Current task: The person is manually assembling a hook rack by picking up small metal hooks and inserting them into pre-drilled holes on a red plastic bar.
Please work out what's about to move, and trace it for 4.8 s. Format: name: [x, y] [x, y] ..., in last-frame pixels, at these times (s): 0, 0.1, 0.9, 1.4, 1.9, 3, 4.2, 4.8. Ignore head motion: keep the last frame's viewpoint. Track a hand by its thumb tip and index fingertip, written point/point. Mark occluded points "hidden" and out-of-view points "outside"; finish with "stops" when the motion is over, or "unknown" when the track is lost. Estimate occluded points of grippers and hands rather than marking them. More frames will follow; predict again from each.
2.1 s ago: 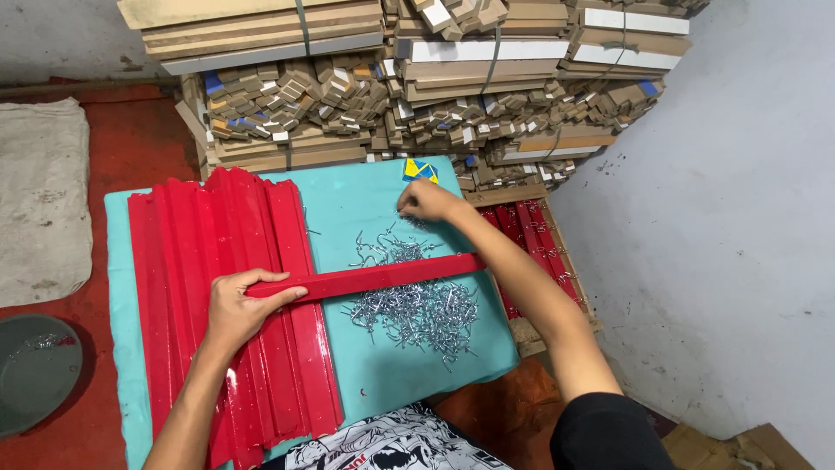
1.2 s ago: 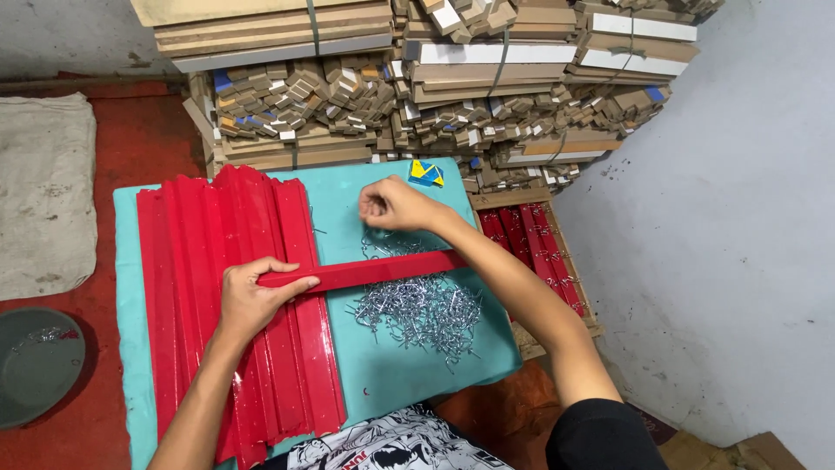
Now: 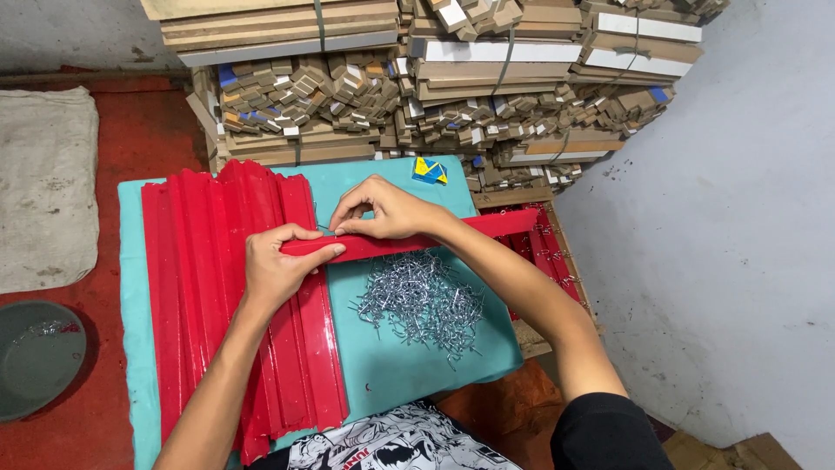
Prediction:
right hand: [333, 230]/[326, 231] [335, 231]/[329, 232] [349, 230]/[341, 231] [349, 221]/[329, 215] [333, 229]/[330, 230] [330, 229]/[325, 235] [347, 227]/[330, 231] [347, 239]/[344, 247]

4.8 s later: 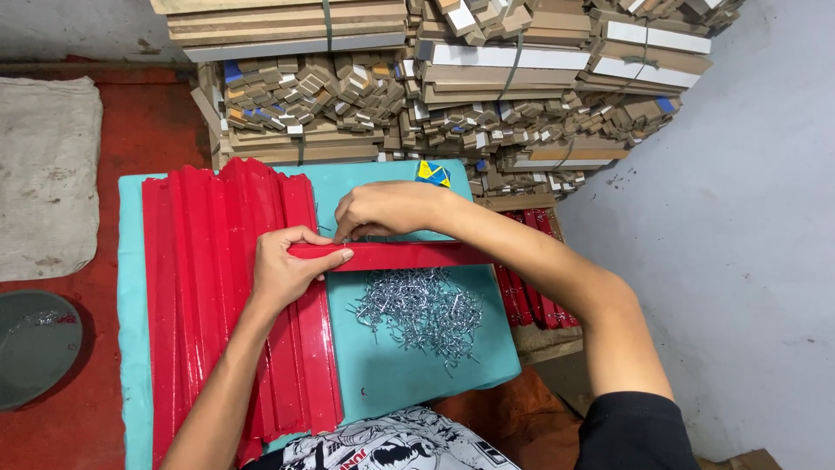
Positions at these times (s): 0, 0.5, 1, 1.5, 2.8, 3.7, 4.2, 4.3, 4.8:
red plastic bar: [417, 255] [416, 258] [415, 252] [421, 252] [413, 246] [410, 243] [414, 246] [414, 244] [409, 239]
right hand: [349, 242]/[346, 250] [349, 238]/[354, 244] [352, 235]/[352, 241] [351, 240]/[359, 244] [335, 239]/[332, 243] [332, 230]/[329, 238] [336, 239]/[328, 237] [332, 239]/[332, 240] [334, 227]/[325, 233]

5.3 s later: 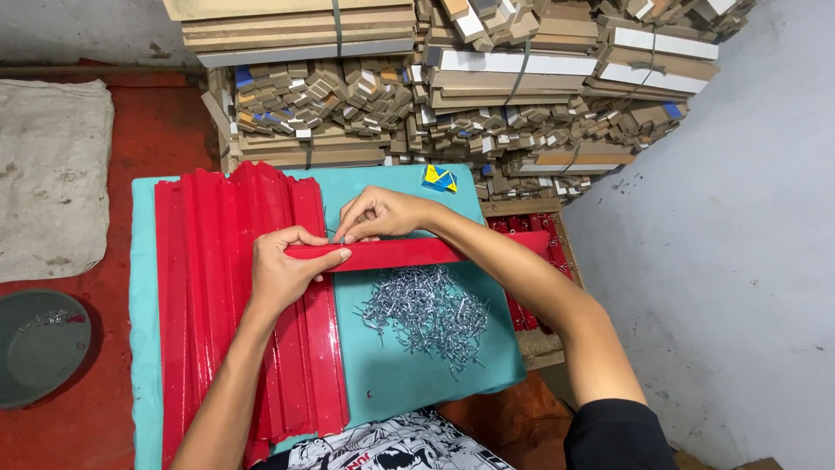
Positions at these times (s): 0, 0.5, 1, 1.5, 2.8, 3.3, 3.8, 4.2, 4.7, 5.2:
red plastic bar: [417, 251] [407, 243] [406, 240] [408, 245] [427, 264] [413, 247] [405, 243] [371, 216] [373, 217] [388, 222]
small metal screw hook: [341, 242] [334, 236] [333, 235] [334, 239] [352, 253] [335, 240] [331, 235] [303, 223] [306, 224] [315, 228]
small metal screw hook: hidden hidden hidden hidden hidden hidden hidden [407, 236] [396, 236] [386, 258]
left hand: [342, 256]/[328, 239] [341, 250]/[325, 237] [341, 250]/[327, 238] [338, 252]/[323, 239] [352, 265]/[341, 247] [346, 257]/[332, 242] [341, 251]/[324, 238] [310, 236]/[291, 226] [313, 239]/[293, 229] [321, 243]/[290, 242]
right hand: [345, 244]/[333, 240] [340, 241]/[345, 247] [335, 240]/[348, 243] [336, 241]/[339, 244] [349, 260]/[346, 255] [334, 244]/[352, 245] [346, 209]/[348, 224] [410, 234]/[410, 238] [397, 239]/[391, 237] [389, 263]/[389, 260]

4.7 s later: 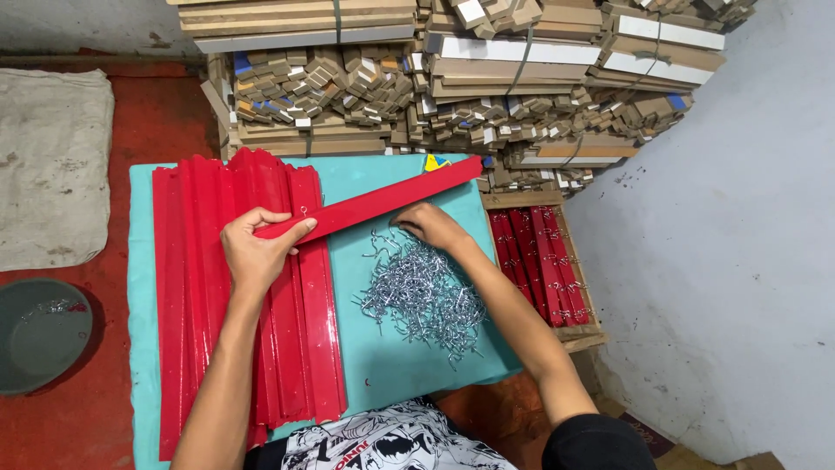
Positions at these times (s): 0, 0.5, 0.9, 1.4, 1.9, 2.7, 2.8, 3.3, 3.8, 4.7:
red plastic bar: [372, 204] [386, 209] [405, 224] [413, 232] [415, 237] [417, 240] [418, 240] [414, 241] [425, 251] [427, 249]
small metal screw hook: [304, 210] [313, 213] [328, 223] [337, 228] [339, 231] [344, 233] [345, 233] [345, 236] [348, 237] [352, 241]
small metal screw hook: [395, 226] [384, 245] [359, 210] [358, 208] [357, 216] [357, 228] [358, 227] [357, 239] [327, 242] [337, 239]
left hand: [311, 224]/[291, 215] [319, 229]/[288, 228] [326, 238]/[293, 236] [333, 244]/[301, 241] [336, 247]/[304, 244] [344, 249]/[311, 246] [345, 250]/[311, 247] [342, 247]/[311, 244] [349, 255]/[320, 250] [359, 256]/[311, 250]
right hand: [397, 228]/[391, 226] [387, 250]/[388, 247] [370, 215]/[366, 214] [372, 211]/[362, 199] [363, 220]/[358, 203] [367, 230]/[361, 216] [369, 230]/[363, 218] [371, 253]/[375, 247] [331, 263]/[320, 227] [327, 238]/[316, 235]

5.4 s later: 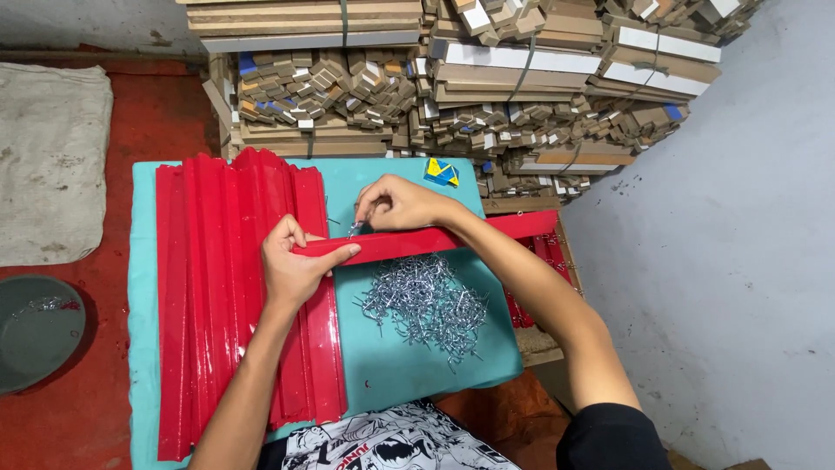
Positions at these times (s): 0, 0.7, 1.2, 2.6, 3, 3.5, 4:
red plastic bar: [425, 240] [416, 234] [430, 251] [412, 234] [409, 230] [415, 240] [426, 248]
left hand: [351, 248]/[303, 244] [349, 245]/[302, 243] [352, 256]/[306, 249] [337, 245]/[289, 243] [335, 241]/[289, 239] [336, 250]/[294, 244] [349, 254]/[302, 245]
right hand: [373, 220]/[356, 226] [359, 256]/[348, 255] [323, 228]/[327, 224] [354, 213]/[344, 186] [355, 256]/[345, 251] [314, 266]/[306, 257] [313, 228]/[325, 215]

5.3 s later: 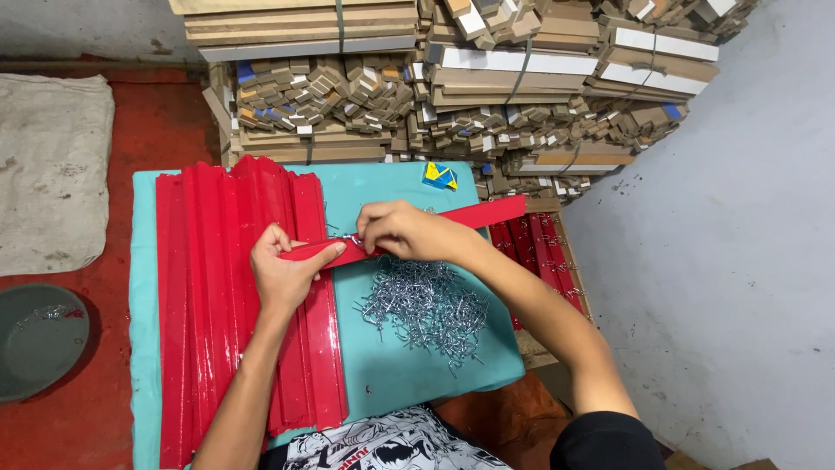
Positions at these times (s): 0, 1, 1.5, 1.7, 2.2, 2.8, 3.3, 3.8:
red plastic bar: [404, 234] [419, 246] [420, 253] [416, 258] [411, 280] [411, 277] [409, 273] [408, 282]
small metal screw hook: [355, 240] [359, 237] [370, 236] [368, 220] hidden hidden hidden hidden
small metal screw hook: hidden hidden hidden hidden hidden [394, 231] [388, 232] [348, 270]
left hand: [335, 246]/[289, 248] [348, 255]/[296, 250] [348, 256]/[300, 250] [349, 262]/[301, 255] [344, 282]/[301, 274] [349, 281]/[302, 274] stops
right hand: [372, 245]/[371, 253] [368, 235]/[367, 238] [367, 236]/[363, 234] [370, 220]/[367, 218] [378, 233]/[365, 234] [397, 234]/[393, 227] [387, 233]/[385, 232] [347, 273]/[339, 274]

